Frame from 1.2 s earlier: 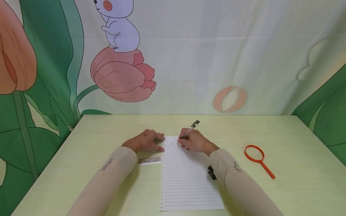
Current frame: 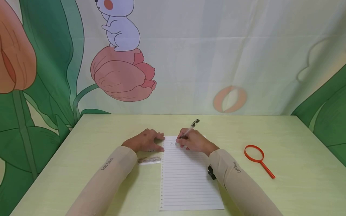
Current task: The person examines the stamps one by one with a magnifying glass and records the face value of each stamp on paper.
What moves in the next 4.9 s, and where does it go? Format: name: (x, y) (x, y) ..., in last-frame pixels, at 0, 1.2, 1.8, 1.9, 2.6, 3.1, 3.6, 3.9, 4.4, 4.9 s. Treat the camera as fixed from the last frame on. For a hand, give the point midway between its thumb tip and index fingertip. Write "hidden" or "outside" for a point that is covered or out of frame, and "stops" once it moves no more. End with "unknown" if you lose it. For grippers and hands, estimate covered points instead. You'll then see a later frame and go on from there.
clear pen with black grip: (188, 131) (189, 127) (201, 125) (203, 127) (216, 137) (227, 145) (230, 153) (231, 156) (230, 159) (230, 160)
right hand: (177, 139) (179, 137) (193, 139) (196, 140) (213, 150) (223, 156) (226, 162) (227, 165) stops

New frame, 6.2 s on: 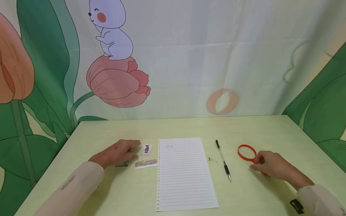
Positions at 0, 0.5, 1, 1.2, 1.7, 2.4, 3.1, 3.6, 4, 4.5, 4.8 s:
orange magnifying glass: (252, 159) (253, 159) (246, 156) (241, 153) (226, 153) (210, 149) (198, 144) (188, 153) (178, 156) (170, 155) (165, 153)
right hand: (246, 162) (250, 164) (246, 161) (242, 159) (229, 158) (216, 155) (206, 154) (196, 156) (188, 158) (181, 158) (176, 158)

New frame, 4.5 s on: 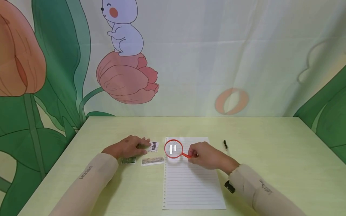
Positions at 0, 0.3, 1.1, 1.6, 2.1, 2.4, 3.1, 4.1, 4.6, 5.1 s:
orange magnifying glass: (181, 154) (176, 153) (166, 157) (163, 158) (161, 157) (161, 155) (160, 156) (159, 158) (167, 154) (176, 154)
right hand: (189, 156) (184, 156) (175, 158) (173, 158) (171, 155) (170, 154) (170, 154) (170, 155) (176, 154) (184, 154)

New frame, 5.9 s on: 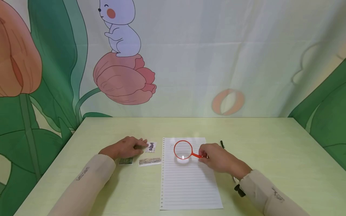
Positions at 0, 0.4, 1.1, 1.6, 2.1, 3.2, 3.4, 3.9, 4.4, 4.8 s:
orange magnifying glass: (191, 154) (198, 154) (210, 153) (218, 154) (230, 153) (246, 157) (246, 158) (245, 155) stops
left hand: (148, 145) (148, 146) (148, 146) (148, 145) (148, 145) (148, 145) (149, 144) (149, 144) (151, 142) (157, 140)
right hand: (198, 156) (205, 156) (215, 157) (222, 157) (231, 158) (243, 162) (244, 163) (243, 163) (231, 160) (226, 163)

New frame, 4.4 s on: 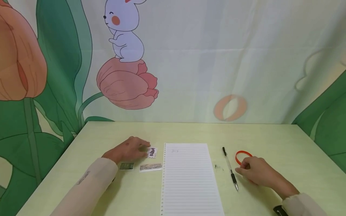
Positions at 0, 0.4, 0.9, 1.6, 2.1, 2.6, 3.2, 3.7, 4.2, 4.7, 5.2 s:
clear pen with black grip: (230, 169) (230, 169) (229, 169) (220, 146) (214, 138) (210, 134) (204, 134) (205, 134) (205, 137) stops
left hand: (152, 147) (158, 145) (166, 148) (168, 149) stops
right hand: (233, 167) (229, 170) (227, 173) (215, 155) (205, 147) (199, 140) (191, 143) stops

